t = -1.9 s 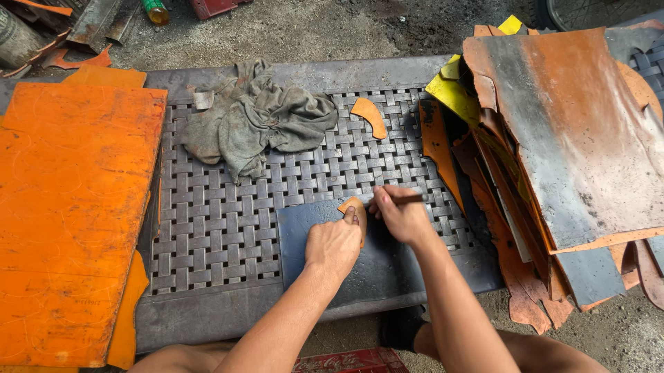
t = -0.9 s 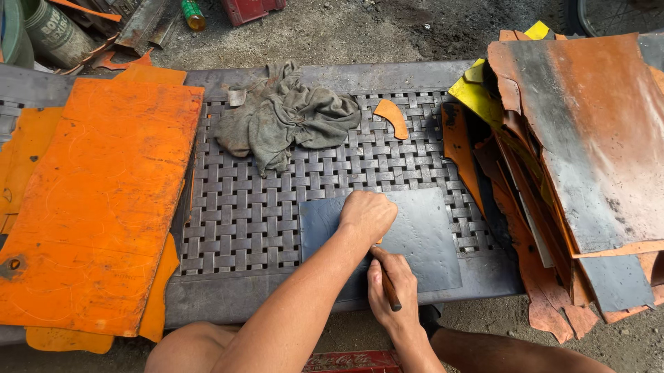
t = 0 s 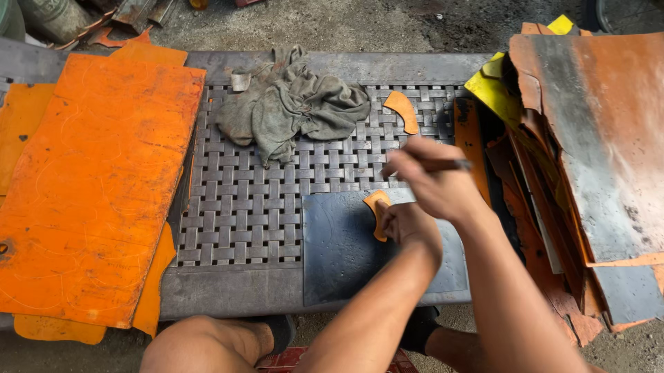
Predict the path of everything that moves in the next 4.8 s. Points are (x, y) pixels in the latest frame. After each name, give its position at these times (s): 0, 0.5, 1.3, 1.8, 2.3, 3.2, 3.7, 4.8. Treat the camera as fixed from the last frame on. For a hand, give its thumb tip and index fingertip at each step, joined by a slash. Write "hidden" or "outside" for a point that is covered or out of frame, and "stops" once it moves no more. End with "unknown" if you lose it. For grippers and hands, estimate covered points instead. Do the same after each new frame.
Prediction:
wooden-handled awl: (434, 166) (374, 181) (368, 152) (384, 146) (501, 213) (474, 278) (459, 273) (416, 250)
curved orange template piece: (378, 212) (379, 223) (377, 210) (378, 208) (374, 208) (256, 264) (369, 245) (394, 211)
left hand: (397, 229)/(394, 225) (392, 226)/(388, 220) (387, 223)/(384, 214) (385, 219)/(380, 206) (391, 246)/(380, 233) (237, 272)/(237, 261) (339, 230)/(357, 230) (385, 234)/(387, 206)
right hand: (393, 156)/(394, 168) (357, 200)/(372, 206) (348, 163)/(355, 171) (364, 157)/(366, 168) (472, 185)/(473, 190) (461, 256)/(459, 252) (452, 246)/(453, 234) (389, 240)/(397, 228)

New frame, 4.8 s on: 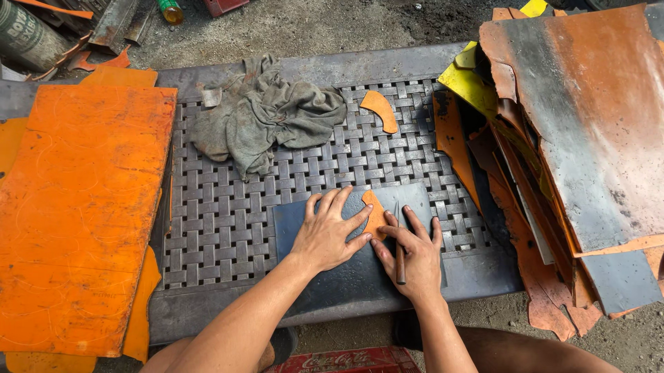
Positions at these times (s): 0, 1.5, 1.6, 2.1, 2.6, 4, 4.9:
wooden-handled awl: (399, 252) (399, 250) (400, 251) (400, 250) (400, 249) (400, 249) (427, 182)
left hand: (368, 238)/(369, 210) (370, 238)/(370, 212) (370, 237)/(370, 211) (362, 225)/(369, 211) (366, 228)/(369, 210) (364, 227)/(369, 211) (370, 238)/(365, 235)
right hand: (372, 244)/(380, 231) (371, 242)/(380, 231) (371, 242)/(380, 231) (373, 242)/(382, 230) (375, 242)/(383, 228) (373, 243)/(382, 230) (403, 170)/(392, 180)

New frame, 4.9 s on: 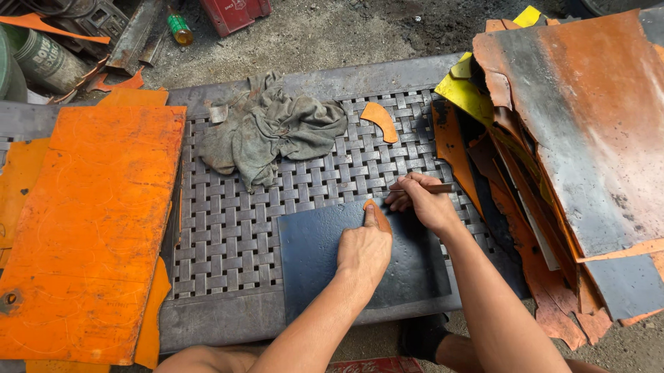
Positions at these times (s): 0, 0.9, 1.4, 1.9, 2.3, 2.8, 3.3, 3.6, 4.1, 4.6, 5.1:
wooden-handled awl: (425, 190) (422, 206) (428, 278) (412, 288) (411, 285) (463, 218) (358, 195) (361, 193) (334, 201) (356, 167) (389, 151)
curved orange template piece: (380, 218) (383, 220) (383, 225) (389, 239) (391, 242) (365, 213) (372, 233) (373, 233) (371, 235) (373, 224) (374, 223)
left hand: (371, 246)/(366, 244) (373, 245)/(368, 240) (375, 245)/(364, 244) (378, 238)/(374, 230) (373, 244)/(374, 234) (389, 236)/(389, 235) (399, 230)/(394, 214) (397, 230)/(392, 213) (393, 227)/(384, 207) (390, 229)/(379, 205) (389, 226)/(380, 218)
right hand: (402, 179)/(392, 188) (399, 194)/(393, 208) (405, 254)/(391, 264) (393, 261)/(384, 263) (387, 257)/(383, 267) (427, 187)/(423, 191) (341, 216)/(360, 220) (344, 217)/(362, 220) (324, 210)/(334, 204) (340, 181)/(354, 188) (373, 162)/(381, 169)

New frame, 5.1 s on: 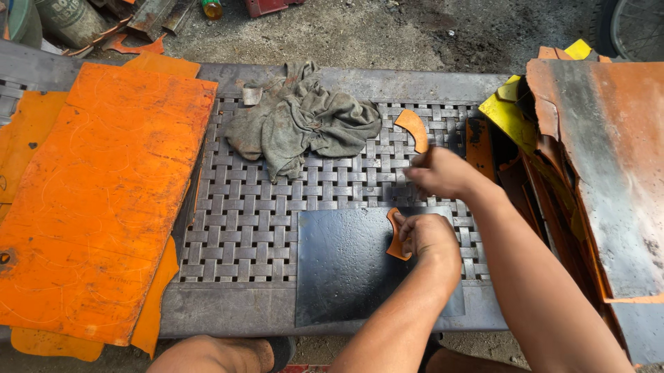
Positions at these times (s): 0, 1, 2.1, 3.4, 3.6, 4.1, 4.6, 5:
wooden-handled awl: (426, 163) (470, 327) (437, 282) (429, 279) stops
curved orange template piece: (396, 233) (343, 268) (411, 240) (415, 232) stops
dark blue-grey rectangular sheet: (378, 264) (364, 263) stops
left hand: (411, 239)/(403, 229) (332, 293)/(326, 272) (407, 254)/(413, 238) (409, 248)/(408, 229) stops
right hand: (408, 171)/(414, 180) (458, 302)/(461, 295) (408, 278)/(422, 254) (410, 266)/(415, 252) stops

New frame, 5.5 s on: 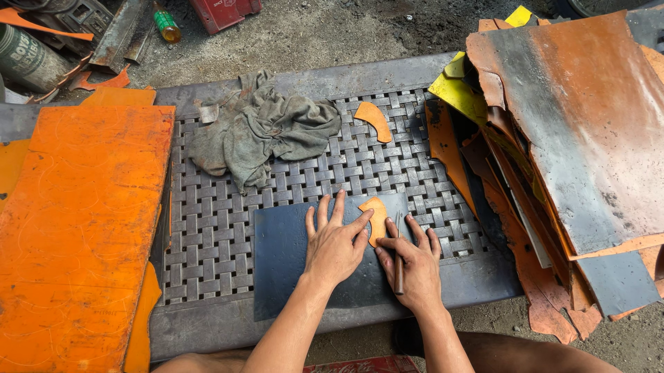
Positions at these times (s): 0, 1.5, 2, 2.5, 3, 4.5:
wooden-handled awl: (398, 261) (421, 180) (426, 194) (407, 284) (382, 307) (370, 191)
curved orange template piece: (378, 220) (379, 221) (380, 221) (378, 222) (379, 247) (376, 232)
left hand: (365, 231)/(373, 215) (358, 241)/(374, 217) (355, 239)/(375, 216) (357, 239)/(370, 217) (383, 217)/(382, 221) (377, 231)/(380, 227)
right hand: (377, 252)/(379, 243) (399, 168)/(391, 189) (402, 183)/(395, 196) (391, 255)/(391, 269) (369, 284)/(374, 262) (354, 207)/(368, 215)

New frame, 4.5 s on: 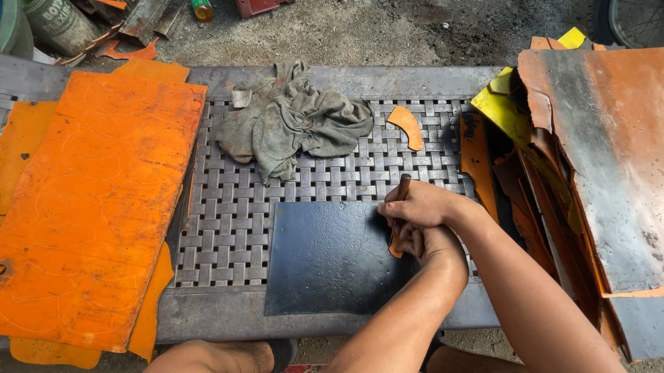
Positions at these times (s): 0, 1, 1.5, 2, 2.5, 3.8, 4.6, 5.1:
wooden-handled awl: (400, 197) (395, 197) (393, 168) (408, 166) (516, 254) (454, 289) (447, 283) (447, 281)
curved orange template piece: (396, 238) (395, 239) (396, 229) (397, 230) (383, 255) (436, 239) (432, 232) (431, 232)
left hand: (398, 237)/(401, 234) (397, 236)/(399, 239) (408, 246)/(404, 241) (396, 242)/(397, 236) (391, 296)/(380, 288) (432, 257)/(426, 224) (430, 250)/(424, 222) (430, 250)/(423, 221)
right hand: (383, 211)/(394, 221) (377, 213)/(390, 222) (369, 178)/(371, 187) (388, 172)/(394, 186) (491, 227)/(487, 227) (431, 273)/(443, 257) (431, 264)/(437, 253) (430, 264)/(436, 253)

